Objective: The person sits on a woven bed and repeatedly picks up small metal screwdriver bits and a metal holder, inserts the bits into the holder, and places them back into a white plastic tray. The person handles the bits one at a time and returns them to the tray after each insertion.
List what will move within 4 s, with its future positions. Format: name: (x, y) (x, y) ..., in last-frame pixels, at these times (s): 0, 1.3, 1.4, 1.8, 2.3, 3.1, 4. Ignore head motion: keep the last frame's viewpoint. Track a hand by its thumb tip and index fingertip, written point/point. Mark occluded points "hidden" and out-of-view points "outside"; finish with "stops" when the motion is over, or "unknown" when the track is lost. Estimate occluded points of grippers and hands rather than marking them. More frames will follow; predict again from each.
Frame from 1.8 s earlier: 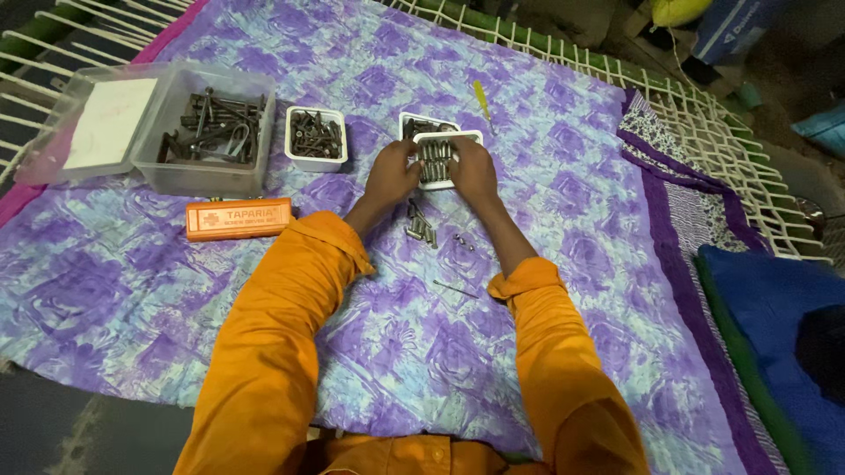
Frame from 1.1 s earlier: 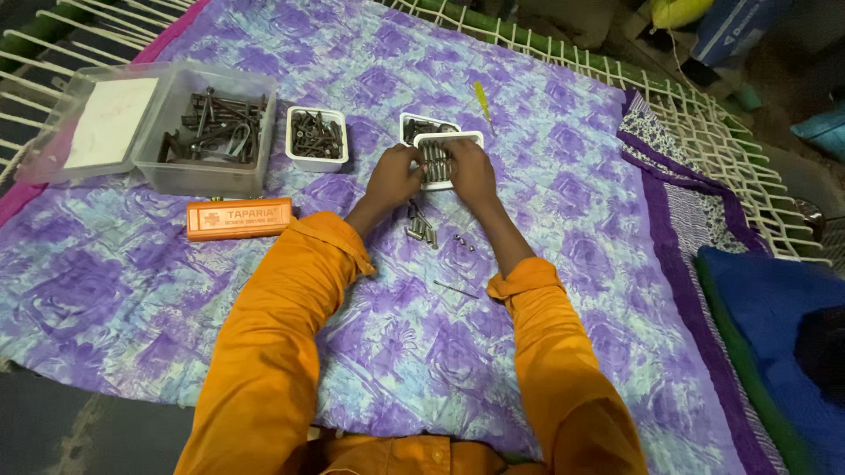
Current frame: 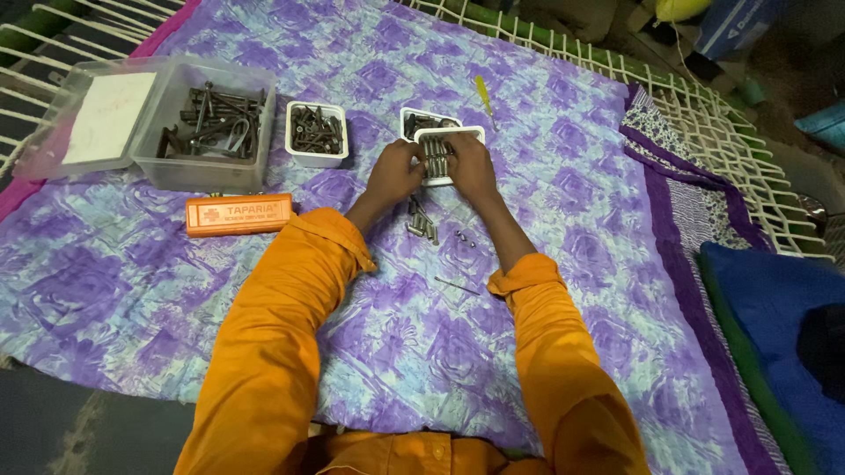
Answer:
left hand: (424, 167)/(421, 159) (422, 167)/(419, 160) (420, 164)/(418, 157) (428, 165)/(425, 164) (455, 199)/(444, 200) (426, 250)/(432, 245) (442, 220)/(443, 217)
right hand: (452, 158)/(447, 138) (464, 150)/(456, 137) (466, 149)/(457, 136) (481, 217)/(473, 209) (461, 251)/(457, 239) (455, 261)/(455, 254) (470, 227)/(468, 214)

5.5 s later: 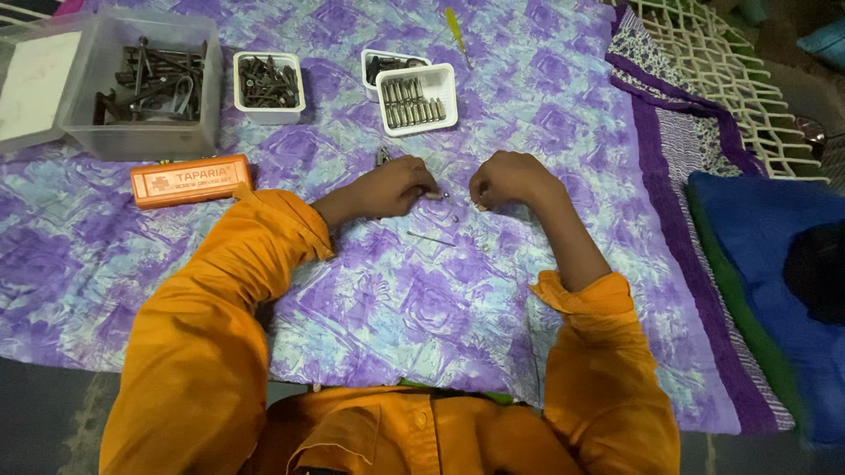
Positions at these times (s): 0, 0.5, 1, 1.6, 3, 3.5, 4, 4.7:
cylindrical metal bit holder: (430, 193) (428, 185) (430, 183) (428, 169) (411, 149) (410, 154) (408, 154) (422, 161)
thin metal bit: hidden hidden hidden (438, 174) (423, 144) (424, 148) (426, 152) (435, 160)
left hand: (418, 196)/(435, 193) (418, 183)/(425, 175) (421, 182)/(426, 176) (421, 162)/(420, 157) (409, 146)/(406, 145) (409, 150)/(407, 149) (410, 150)/(407, 149) (415, 155)/(412, 150)
right hand: (487, 209)/(481, 202) (489, 208)/(483, 203) (477, 196)/(476, 191) (446, 179)/(442, 172) (463, 144)/(470, 115) (434, 136)/(465, 99) (443, 134)/(459, 103) (456, 163)/(451, 151)

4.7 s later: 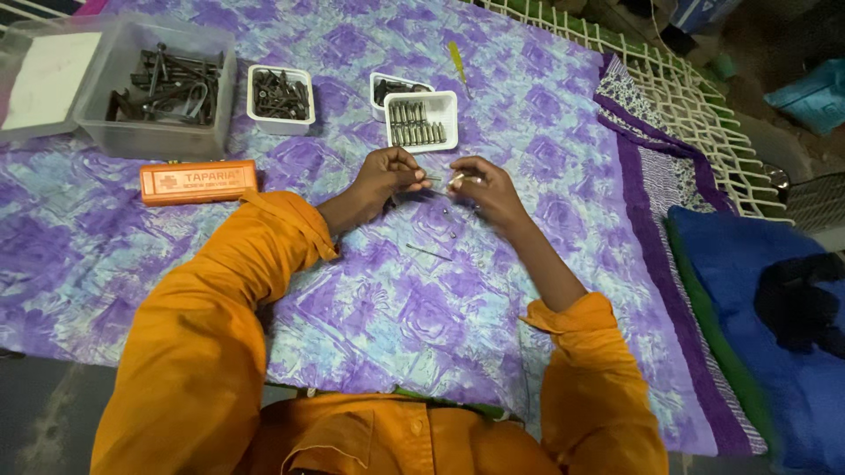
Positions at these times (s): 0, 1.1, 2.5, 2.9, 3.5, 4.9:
left hand: (418, 172)/(415, 167) (420, 175)/(418, 171) (424, 184)/(426, 176) (427, 183)/(429, 180) (429, 184)/(433, 182) (420, 173)/(421, 172)
right hand: (457, 182)/(453, 170) (450, 181)/(447, 182) (432, 197)/(436, 184) (431, 195)/(437, 186) (435, 192)/(439, 186) (464, 167)/(464, 153)

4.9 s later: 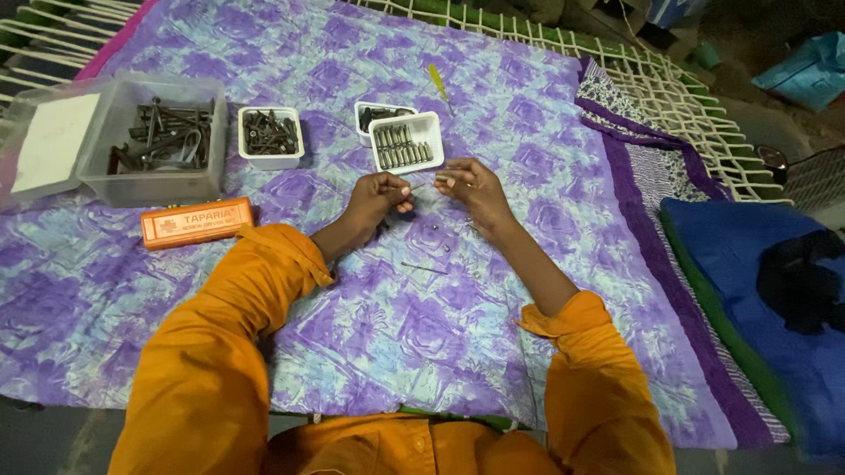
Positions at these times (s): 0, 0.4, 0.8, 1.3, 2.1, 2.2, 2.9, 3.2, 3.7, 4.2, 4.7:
cylindrical metal bit holder: (408, 190) (413, 191) (420, 199) (421, 197) (414, 191) (415, 190) (420, 197) stops
small metal nut: hidden hidden hidden hidden (471, 220) (473, 220) (432, 198) (430, 198) (430, 197) hidden hidden
right hand: (448, 182)/(447, 168) (442, 187)/(441, 175) (432, 195)/(430, 193) (433, 193)/(430, 194) (474, 218)/(470, 211) (473, 220)/(469, 212) (437, 203)/(434, 194) (433, 200)/(431, 193) (432, 201)/(430, 194) (433, 195)/(433, 205) (434, 197)/(430, 179)

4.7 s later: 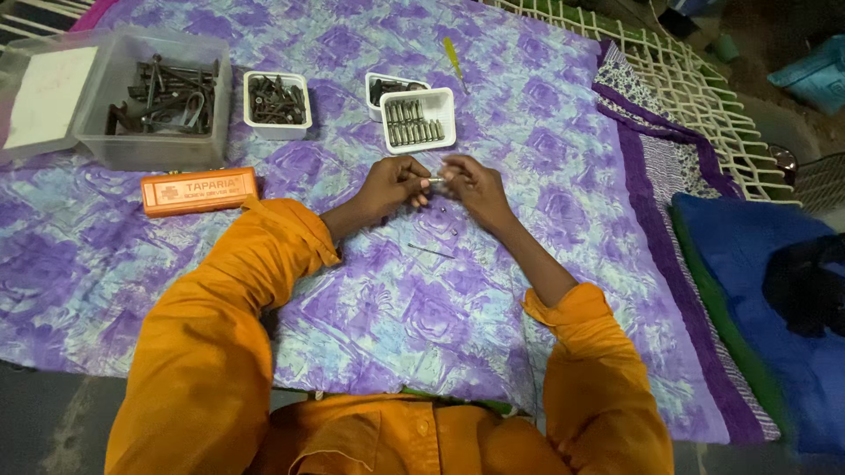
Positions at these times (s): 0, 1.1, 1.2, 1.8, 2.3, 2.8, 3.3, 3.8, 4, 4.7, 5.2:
right hand: (447, 179)/(443, 161) (446, 180)/(449, 163) (444, 185)/(446, 168) (445, 184)/(443, 180) (438, 191)/(439, 185) (435, 197)/(442, 190) (434, 193)/(436, 186) (437, 189)/(438, 186) (437, 196)/(440, 188) stops

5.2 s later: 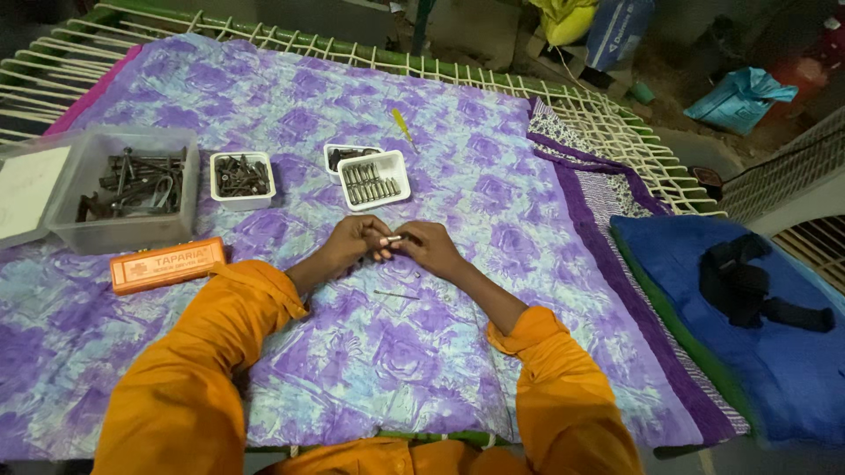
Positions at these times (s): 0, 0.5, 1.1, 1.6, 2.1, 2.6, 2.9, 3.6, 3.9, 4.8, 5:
cylindrical metal bit holder: (393, 237) (394, 237) (391, 234) (389, 235) (387, 227) (386, 230) (389, 234) (397, 158) hidden hidden hidden
left hand: (384, 237)/(388, 235) (386, 235)/(387, 234) (386, 237)/(385, 233) (387, 239)/(388, 237) (385, 231)/(385, 229) (390, 232)/(384, 233) (388, 235)/(383, 235) (345, 189)/(341, 181) (351, 207)/(346, 180) (358, 216)/(349, 190) (358, 215)/(350, 190)
right hand: (393, 244)/(396, 238) (396, 241)/(395, 235) (395, 228)/(397, 246) (390, 234)/(399, 250) (391, 228)/(388, 231) (392, 229)/(392, 228) (393, 225)/(395, 231) (393, 160)/(399, 154) (384, 158)/(389, 154) (385, 161)/(381, 154) (389, 161)/(381, 155)

